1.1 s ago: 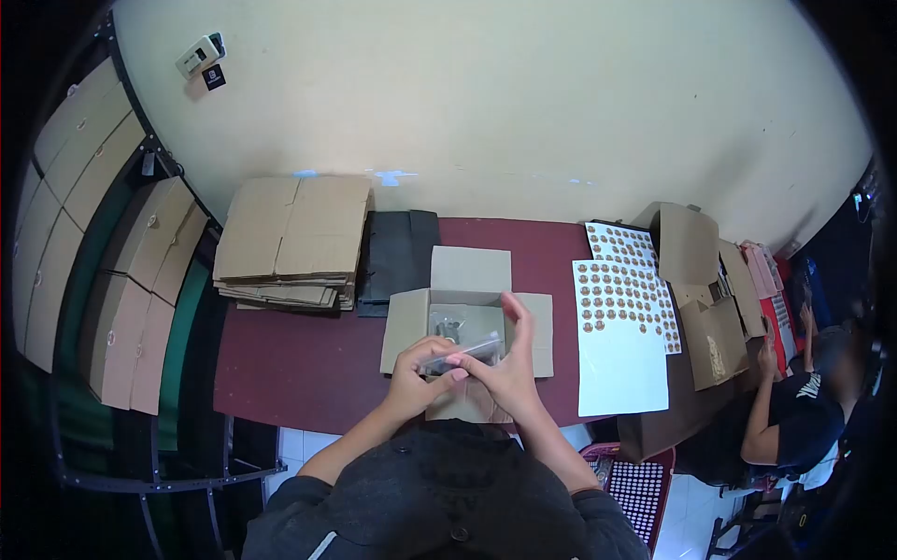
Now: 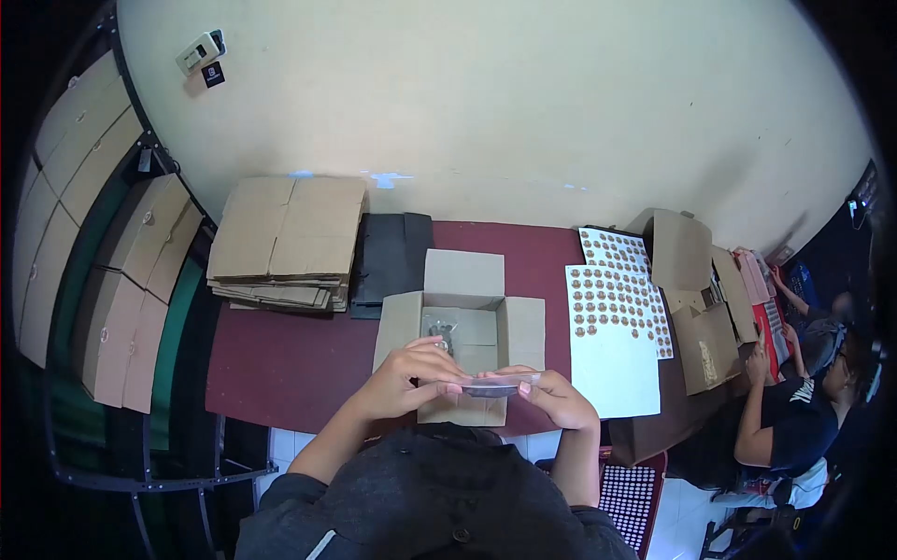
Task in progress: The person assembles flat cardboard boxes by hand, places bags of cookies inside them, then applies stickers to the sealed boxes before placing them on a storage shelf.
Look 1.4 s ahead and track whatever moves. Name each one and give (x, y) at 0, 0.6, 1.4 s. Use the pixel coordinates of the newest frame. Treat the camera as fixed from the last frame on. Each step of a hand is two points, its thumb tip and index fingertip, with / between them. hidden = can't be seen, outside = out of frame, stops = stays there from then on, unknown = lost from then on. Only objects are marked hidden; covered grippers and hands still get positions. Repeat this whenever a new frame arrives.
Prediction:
clear zip bag of dark cookies: (492, 385) (478, 355) (462, 346)
left hand: (454, 390)/(464, 383) (438, 316)/(450, 310) (444, 363)/(446, 352)
right hand: (518, 387)/(491, 380) (496, 401)/(488, 338) (456, 367)/(471, 340)

